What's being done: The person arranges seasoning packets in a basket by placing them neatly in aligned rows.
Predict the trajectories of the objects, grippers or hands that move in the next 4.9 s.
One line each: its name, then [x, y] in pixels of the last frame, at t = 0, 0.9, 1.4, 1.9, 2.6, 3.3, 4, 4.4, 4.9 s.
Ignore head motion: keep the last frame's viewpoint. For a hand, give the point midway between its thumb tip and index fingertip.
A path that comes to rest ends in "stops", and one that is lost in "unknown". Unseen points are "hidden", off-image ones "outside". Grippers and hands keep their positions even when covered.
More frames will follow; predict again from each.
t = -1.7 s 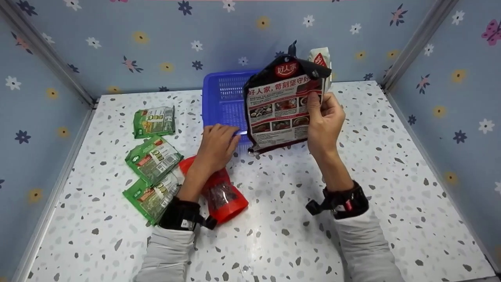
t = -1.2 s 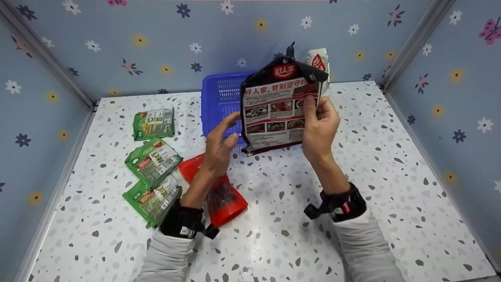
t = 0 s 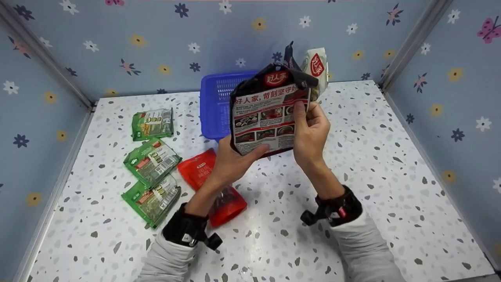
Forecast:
black and red seasoning packet: [268, 112] [248, 104] [250, 103] [266, 111] [266, 111] [280, 103] [320, 85] [319, 84] [306, 75]
left hand: [260, 133] [240, 119] [225, 113] [233, 118] [234, 120] [250, 127] [233, 127] [230, 130] [230, 131]
right hand: [290, 103] [288, 95] [261, 111] [255, 116] [267, 115] [284, 103] [321, 86] [319, 86] [304, 76]

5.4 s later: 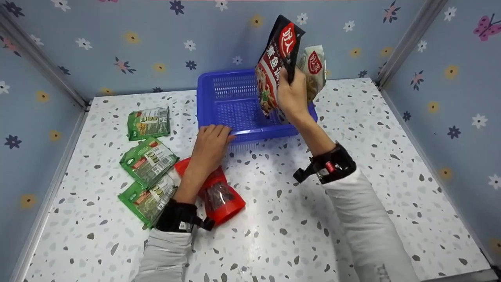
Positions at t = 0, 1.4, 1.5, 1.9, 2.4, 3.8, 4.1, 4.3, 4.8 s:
black and red seasoning packet: [276, 67] [271, 86] stops
right hand: [275, 70] [267, 87] [267, 86] [267, 91] [265, 86] [270, 103] [267, 98] [265, 98] [263, 94]

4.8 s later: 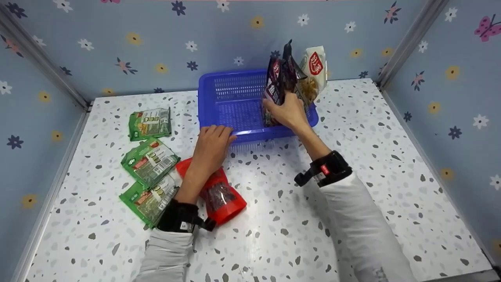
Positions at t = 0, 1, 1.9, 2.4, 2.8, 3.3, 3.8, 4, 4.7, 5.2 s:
red dried chili pouch: [214, 189] [214, 189] [214, 189] [214, 189] [214, 189] [214, 189] [214, 188] [214, 188] [221, 188] [225, 191]
left hand: [229, 130] [229, 130] [229, 129] [229, 130] [227, 129] [203, 157] [199, 184] [201, 182] [214, 172] [221, 176]
right hand: [265, 94] [281, 102] [251, 128] stops

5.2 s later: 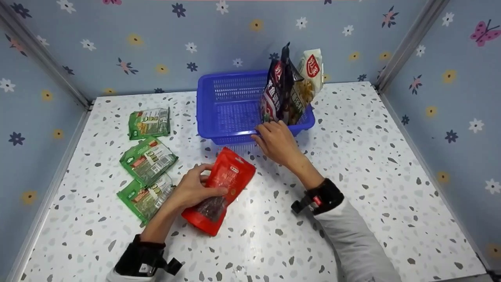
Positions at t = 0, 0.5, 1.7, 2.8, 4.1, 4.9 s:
red dried chili pouch: [222, 190] [225, 180] [239, 136] [248, 139] [250, 141] [261, 129]
left hand: [218, 176] [221, 169] [231, 130] [240, 135] [242, 138] [222, 119]
right hand: [249, 129] [248, 129] [252, 116] [257, 117] [256, 119] [270, 110]

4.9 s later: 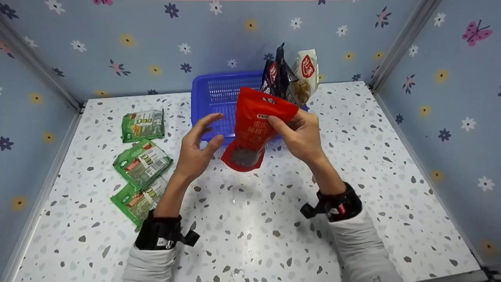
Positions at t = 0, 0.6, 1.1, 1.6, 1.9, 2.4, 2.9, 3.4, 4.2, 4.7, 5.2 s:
red dried chili pouch: [257, 130] [262, 124] [262, 123] [269, 101] [256, 86] [248, 82] stops
left hand: [217, 121] [216, 130] stops
right hand: [265, 111] [273, 105] [274, 104] [282, 86] [266, 70] [253, 64] [248, 67] [246, 69] [244, 67] [241, 56] [238, 55]

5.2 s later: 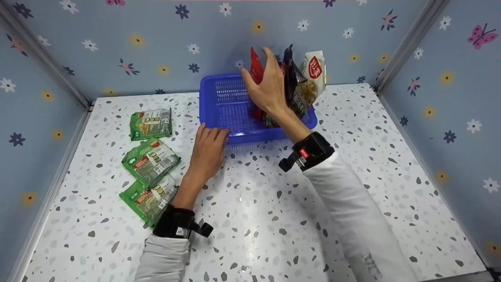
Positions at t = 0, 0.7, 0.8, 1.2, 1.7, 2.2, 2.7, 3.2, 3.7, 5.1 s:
green seasoning packet: [151, 162] [151, 162] [151, 162] [151, 162] [151, 162] [151, 162] [151, 162] [151, 162] [153, 161] [159, 150]
left hand: [223, 131] [222, 130] [223, 130] [223, 130] [222, 130] [223, 130] [182, 133] [141, 146] [138, 152] [136, 138]
right hand: [247, 56] [252, 121] [254, 124] [257, 128] stops

